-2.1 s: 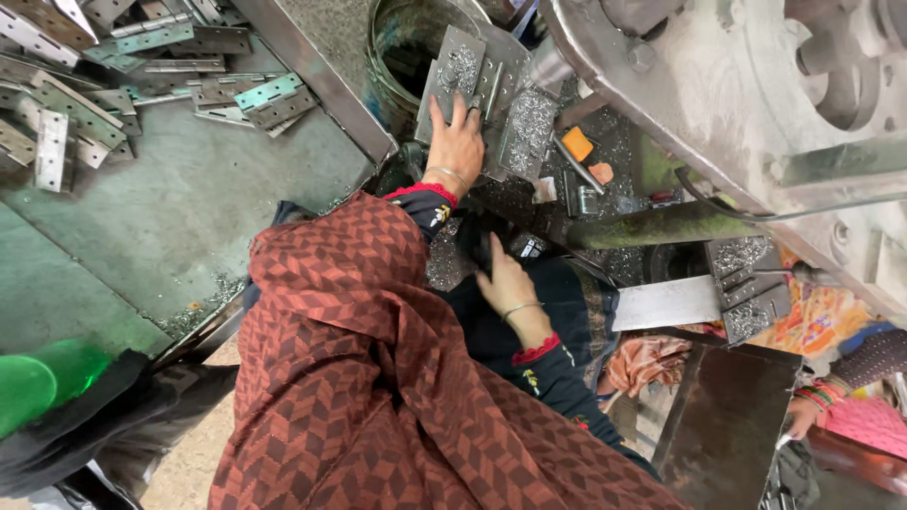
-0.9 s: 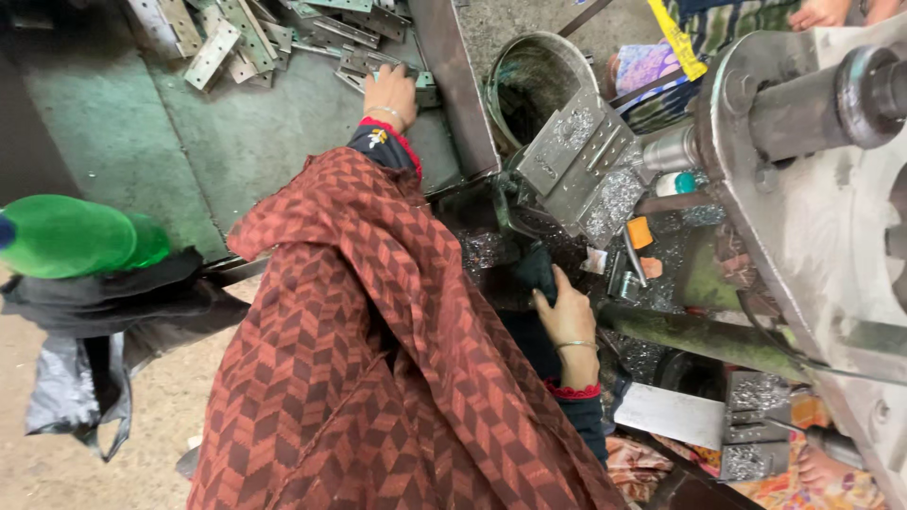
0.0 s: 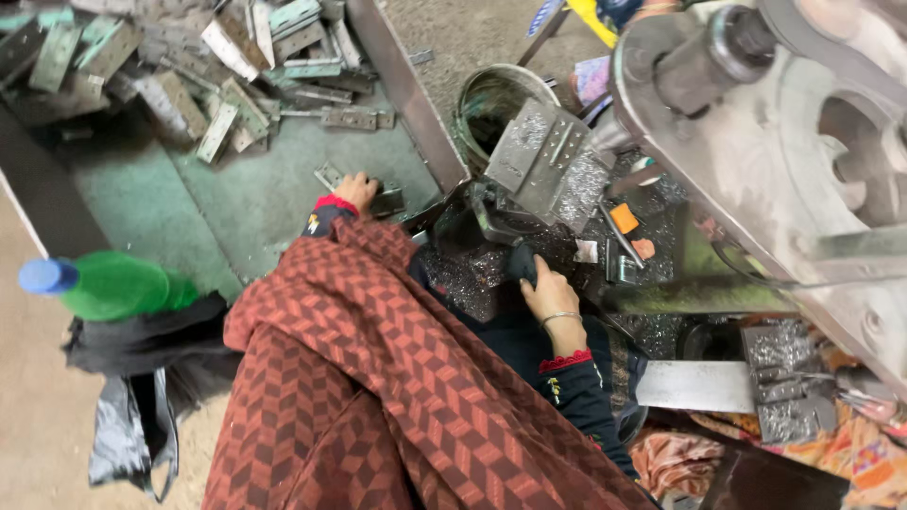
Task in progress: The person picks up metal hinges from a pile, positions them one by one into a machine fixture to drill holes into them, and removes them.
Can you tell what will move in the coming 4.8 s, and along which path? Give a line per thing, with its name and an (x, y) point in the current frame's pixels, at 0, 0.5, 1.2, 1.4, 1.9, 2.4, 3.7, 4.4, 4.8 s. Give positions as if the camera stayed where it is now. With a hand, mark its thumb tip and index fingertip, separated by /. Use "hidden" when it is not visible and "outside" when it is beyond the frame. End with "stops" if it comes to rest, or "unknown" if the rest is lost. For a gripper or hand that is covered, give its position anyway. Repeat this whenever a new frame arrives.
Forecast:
steel butt hinge: hidden (348, 183) (507, 152) (543, 172) (543, 179) (551, 171) (559, 157) stops
left hand: (371, 205)/(373, 186) (358, 211)/(352, 177) (494, 159)/(512, 143) (531, 214)/(547, 203) (536, 217)/(526, 203) (537, 196)/(532, 187) (539, 182)/(537, 173) (541, 180)/(540, 169) (540, 188)/(537, 176)
right hand: (522, 281)/(537, 255) (519, 288)/(534, 261) (518, 281)/(534, 259) (521, 279)/(537, 254) (519, 281)/(539, 250) (507, 303)/(530, 266) (498, 305)/(523, 266) (513, 296)/(535, 252) (509, 305)/(528, 265)

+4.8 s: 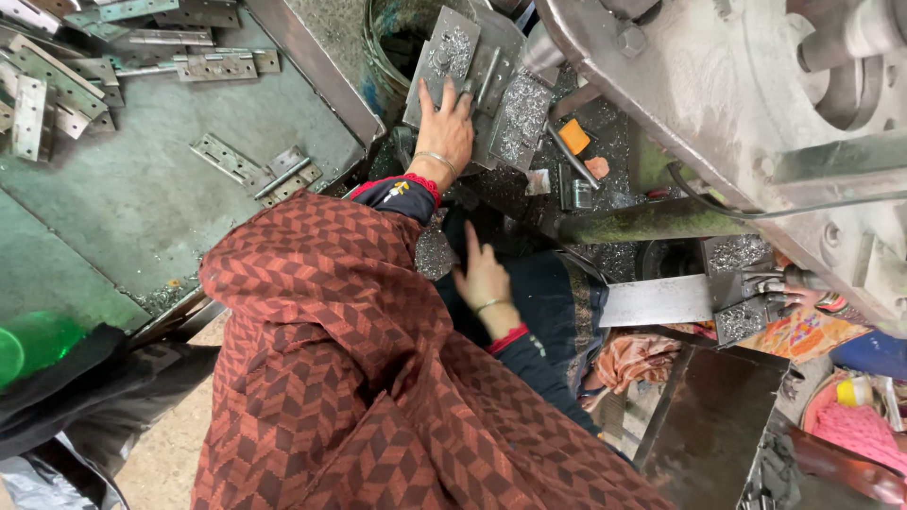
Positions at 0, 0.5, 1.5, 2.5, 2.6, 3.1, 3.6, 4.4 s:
steel butt hinge: (489, 79) (489, 76) (473, 131) (475, 126) (471, 119) (472, 106) (472, 96) (474, 90)
left hand: (467, 129)/(461, 113) (471, 124)/(464, 111) (452, 170)/(449, 155) (434, 110)/(433, 81) (441, 142)/(438, 122) (447, 136)/(444, 128) (453, 123)/(450, 116) (456, 115)/(452, 106)
right hand: (456, 273)/(469, 224) (451, 269)/(465, 224) (458, 246)/(473, 203) (485, 167)/(494, 153) (469, 170)/(470, 147) (442, 269)/(456, 222) (443, 265)/(458, 221) (448, 262)/(462, 217)

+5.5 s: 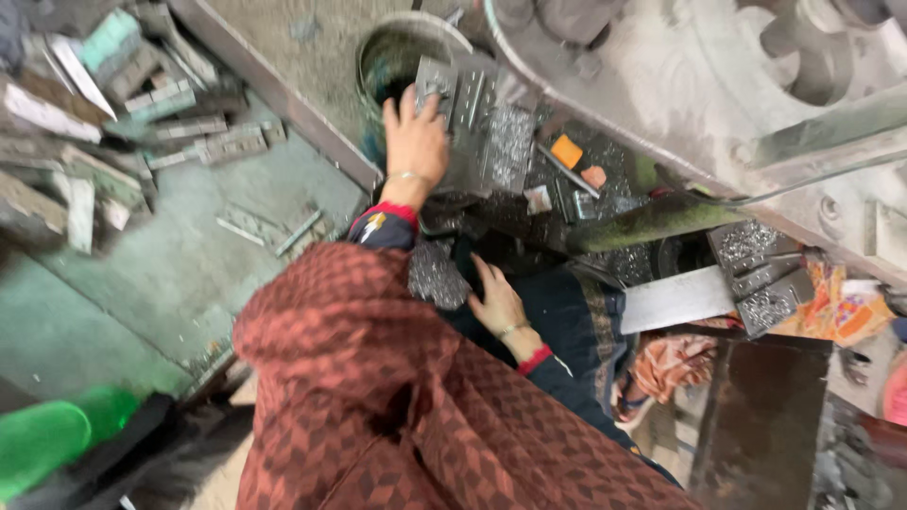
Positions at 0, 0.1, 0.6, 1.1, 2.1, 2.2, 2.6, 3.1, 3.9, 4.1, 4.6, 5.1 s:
steel butt hinge: (249, 225) (249, 225) (237, 208) (216, 230) (468, 156) (469, 152) (469, 147) (471, 140) (471, 136) (469, 127) (465, 110) (466, 110)
black machine lever handle: (465, 261) (466, 256) (470, 238) (473, 233) (473, 248) (472, 247) (470, 247) (469, 259) (477, 255) stops
left hand: (445, 137)/(438, 124) (393, 130)/(388, 110) (234, 233)/(239, 202) (211, 243)/(191, 217) (465, 200)/(458, 191) (466, 195)/(461, 183) (465, 186)/(455, 178) (463, 174)/(458, 162) (471, 171)/(464, 163) (468, 157)/(463, 143) (466, 140)/(461, 132) (467, 154)/(460, 140)
right hand: (472, 291)/(478, 248) (471, 291)/(477, 248) (470, 264)/(475, 235) (470, 265)/(474, 235) (470, 274)/(474, 240) (471, 274)/(474, 239) (471, 273)/(480, 232) (474, 297)/(477, 252) (479, 287)/(490, 238) (474, 285)/(484, 242) (474, 281)/(479, 240) (476, 276)/(482, 238)

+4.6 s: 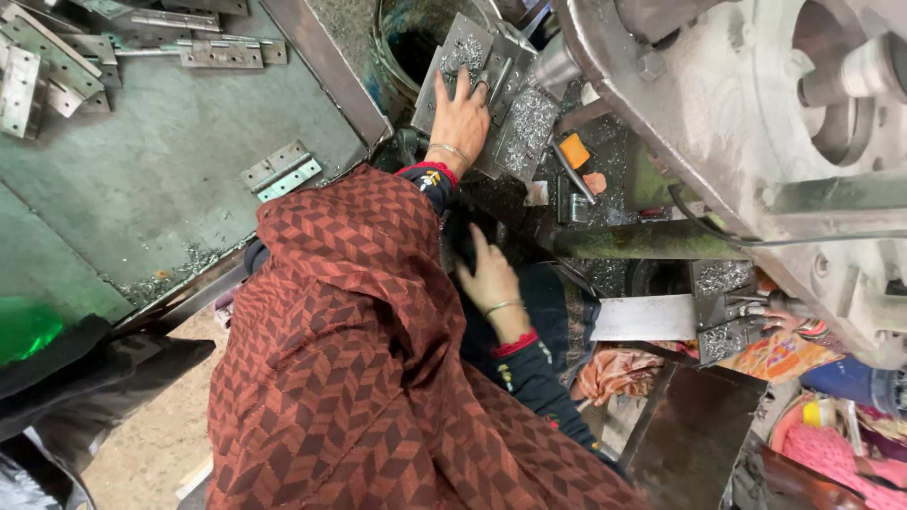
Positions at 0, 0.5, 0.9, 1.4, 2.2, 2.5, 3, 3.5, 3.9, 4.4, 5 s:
steel butt hinge: (499, 82) (500, 82) (506, 74) (483, 135) (510, 160) (495, 150) (490, 131) (489, 123) (493, 110) (496, 97) (500, 79)
left hand: (482, 115)/(477, 106) (479, 131)/(474, 114) (479, 121)/(478, 104) (456, 187)/(452, 178) (489, 150)/(484, 146) (458, 120)/(456, 104) (474, 154)/(468, 147) (475, 145)/(469, 139) (474, 146)/(469, 136) (475, 133)/(473, 125) (476, 128)/(472, 114)
right hand: (459, 265)/(473, 223) (463, 260)/(477, 222) (448, 282)/(468, 237) (466, 262)/(480, 221) (510, 199)/(541, 166) (521, 178)/(530, 163) (475, 252)/(490, 214) (475, 260)/(490, 219) (465, 278)/(491, 228) (462, 282)/(485, 230) (465, 262)/(482, 216)

